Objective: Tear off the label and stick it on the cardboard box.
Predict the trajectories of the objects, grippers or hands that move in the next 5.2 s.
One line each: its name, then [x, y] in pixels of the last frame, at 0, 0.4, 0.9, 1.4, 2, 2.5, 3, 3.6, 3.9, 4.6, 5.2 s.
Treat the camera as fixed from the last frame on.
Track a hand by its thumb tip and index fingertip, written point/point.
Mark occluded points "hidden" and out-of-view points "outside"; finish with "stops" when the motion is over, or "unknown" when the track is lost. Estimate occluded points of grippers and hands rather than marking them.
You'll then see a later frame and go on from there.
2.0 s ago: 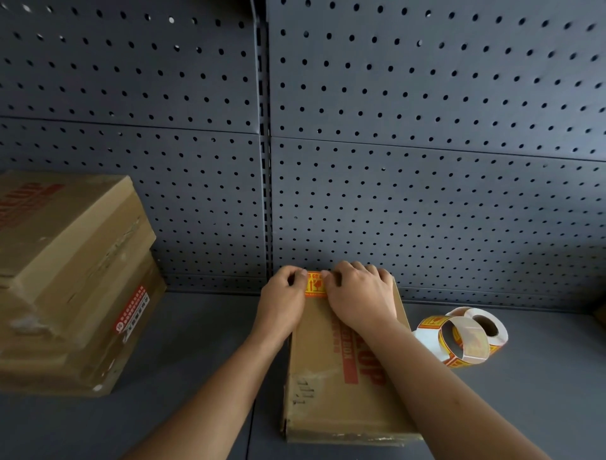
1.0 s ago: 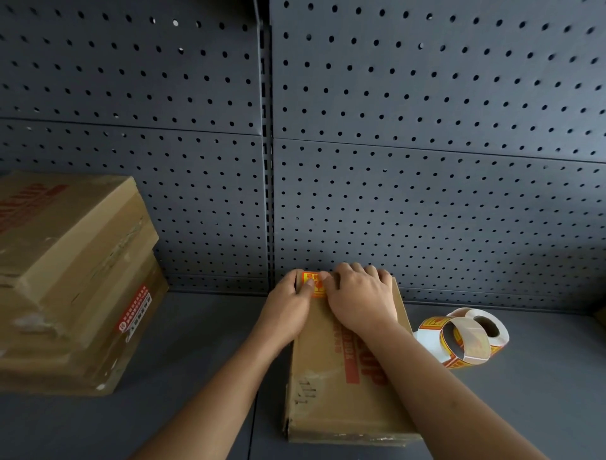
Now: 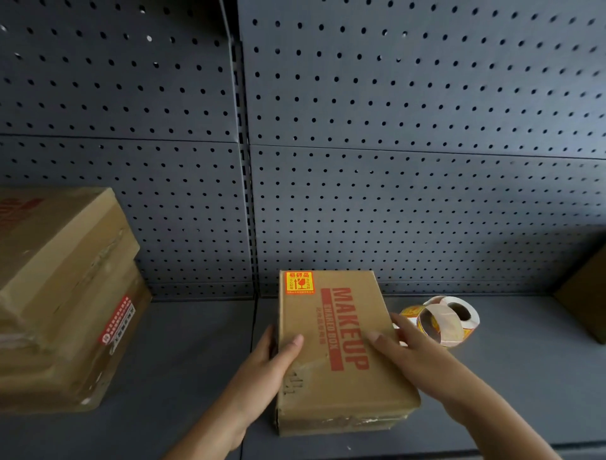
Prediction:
MAKEUP cardboard box with black scribble: [339, 349] [344, 330] [383, 311] [477, 321] outside outside outside [603, 296] [594, 289] stops
left hand: [300, 331]/[299, 316] [309, 327]/[304, 293] [349, 325]/[329, 262] [439, 345]/[415, 265] outside/[602, 303] outside outside/[569, 294] [585, 343]/[559, 281] [571, 328]/[540, 281] [564, 314]/[529, 302] [518, 339]/[482, 327]
right hand: [369, 329]/[371, 319] [371, 329]/[373, 310] [418, 329]/[429, 290] [526, 358]/[550, 306] outside outside outside outside outside outside [562, 324]/[540, 323]

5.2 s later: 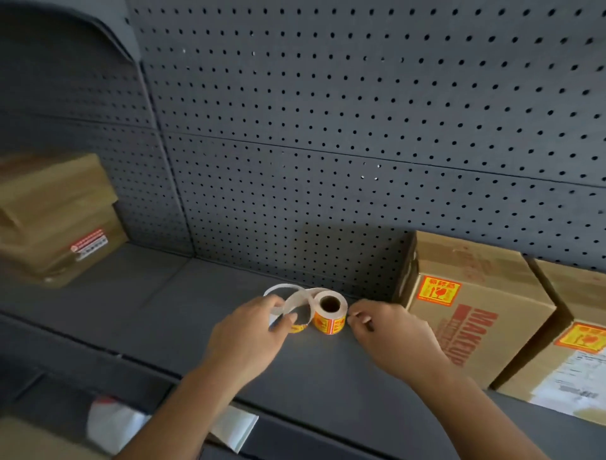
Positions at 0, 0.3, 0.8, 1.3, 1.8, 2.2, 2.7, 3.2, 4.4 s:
MAKEUP cardboard box with shipping label: [52, 192] [52, 192] [52, 192] [52, 192] [52, 192] [52, 192] [52, 192] [52, 192] [23, 194]
left hand: [294, 308]/[286, 299] [231, 329]/[220, 317] [46, 404]/[40, 395] outside outside outside outside outside outside
right hand: [354, 314]/[350, 313] [305, 319]/[300, 317] [184, 339]/[185, 345] outside outside outside outside outside outside/[18, 186]

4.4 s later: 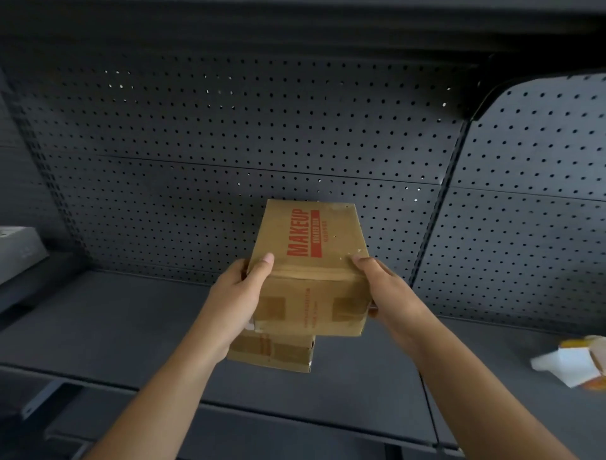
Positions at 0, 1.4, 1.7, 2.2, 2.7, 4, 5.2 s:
MAKEUP cardboard box with shipping label: [310, 266] [518, 347] [510, 348] [510, 345] [519, 344] stops
roll of yellow fragile labels: [592, 362] [592, 362] [592, 362] [592, 362] [592, 364] outside outside
left hand: [269, 250]/[273, 263] [501, 336]/[481, 349] [495, 343]/[474, 358] [497, 347]/[456, 311] [498, 347]/[483, 315] outside outside
right hand: [355, 252]/[345, 261] [579, 347]/[561, 343] [562, 349]/[546, 343] [559, 352]/[543, 344] outside outside outside

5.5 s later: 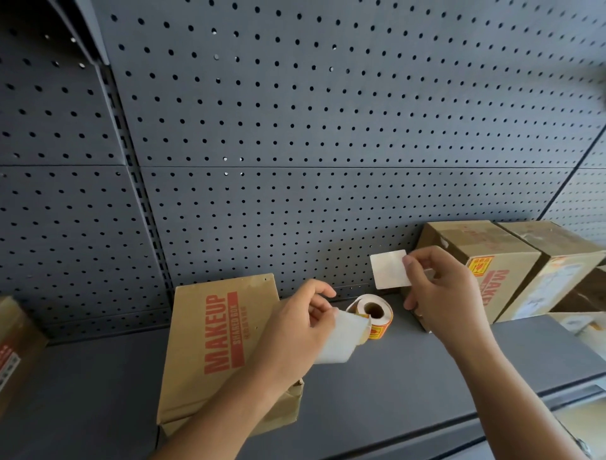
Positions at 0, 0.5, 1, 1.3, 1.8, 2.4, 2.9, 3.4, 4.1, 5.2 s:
roll of yellow fragile labels: [370, 317] [356, 318] stops
yellow fragile label: [389, 269] [329, 276] [259, 292] [228, 306] [186, 290] [185, 294] [183, 294] [183, 296] [186, 298] [189, 298]
left hand: [333, 308]/[337, 297] [314, 263]/[332, 290] [252, 285]/[266, 295] [223, 297]/[228, 314] [182, 282]/[181, 287] [183, 287]/[178, 297] [179, 291]/[173, 301] [176, 289]/[174, 280] [166, 288]/[182, 287] [174, 287]/[183, 288]
right hand: [411, 257]/[407, 266] [340, 277]/[339, 283] [279, 300]/[278, 279] [254, 295]/[252, 307] [212, 281]/[209, 294] [206, 283]/[211, 295] [205, 289]/[212, 295] [209, 282]/[213, 278] [213, 282]/[220, 279] [213, 278]/[220, 280]

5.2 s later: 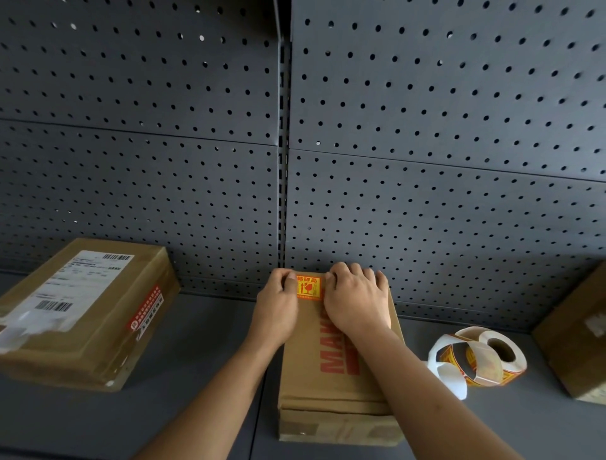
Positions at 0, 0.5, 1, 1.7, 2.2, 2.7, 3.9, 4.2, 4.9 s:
MAKEUP cardboard box with shipping label: [341, 362] [341, 362] [345, 359] [354, 333] [359, 333] [357, 330] [359, 343] [359, 341] [362, 338]
yellow fragile label: [309, 286] [307, 287] [307, 287] [315, 269] [316, 310] [310, 345] hidden hidden hidden
left hand: [291, 271]/[297, 273] [297, 271]/[296, 268] [309, 319]/[308, 313] [332, 346]/[324, 307] [339, 384]/[308, 312] [325, 384]/[289, 333] [313, 379]/[302, 320] [300, 365]/[297, 318] outside/[330, 406]
right hand: [329, 270]/[331, 273] [341, 268]/[335, 259] [387, 321]/[393, 313] [381, 355]/[395, 309] [381, 396]/[412, 320] [419, 406]/[417, 344] [443, 372]/[420, 365] [441, 374]/[413, 371] [397, 291]/[377, 286]

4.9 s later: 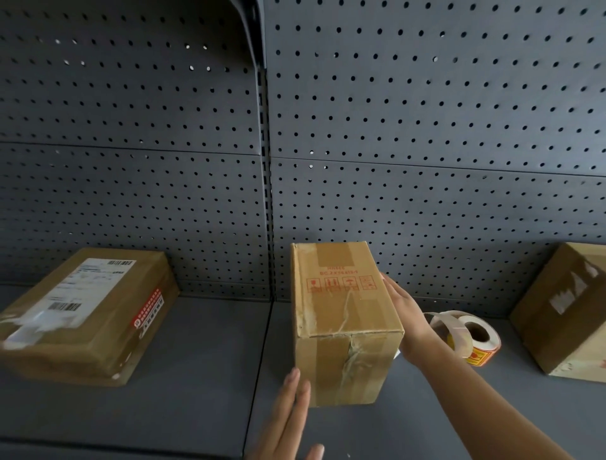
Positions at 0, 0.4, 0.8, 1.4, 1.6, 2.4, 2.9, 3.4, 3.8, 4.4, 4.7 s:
MAKEUP cardboard box with shipping label: [344, 322] [327, 322] [336, 317] [342, 320] [338, 332] [336, 356] stops
roll of yellow fragile labels: [471, 338] [471, 338] [471, 338] [471, 338] [471, 338] [471, 338] [471, 338] [471, 337] [459, 344] [479, 341] [474, 339]
left hand: [324, 444]/[316, 383] [306, 406]/[282, 350] [284, 349]/[278, 305] [302, 354]/[289, 308] [289, 331]/[291, 307] [290, 316]/[303, 336] [292, 321]/[278, 311] [293, 313]/[273, 281] [328, 296]/[324, 272] [445, 306]/[440, 303] [441, 325]/[438, 296]
right hand: [373, 278]/[354, 274] [396, 293]/[377, 290] [405, 344]/[387, 330] [375, 353]/[373, 322] [374, 344]/[381, 304] [378, 323]/[375, 327] [413, 307]/[419, 307] [423, 322]/[419, 314] [455, 313]/[446, 312] [478, 320]/[470, 322] [474, 327]/[474, 327]

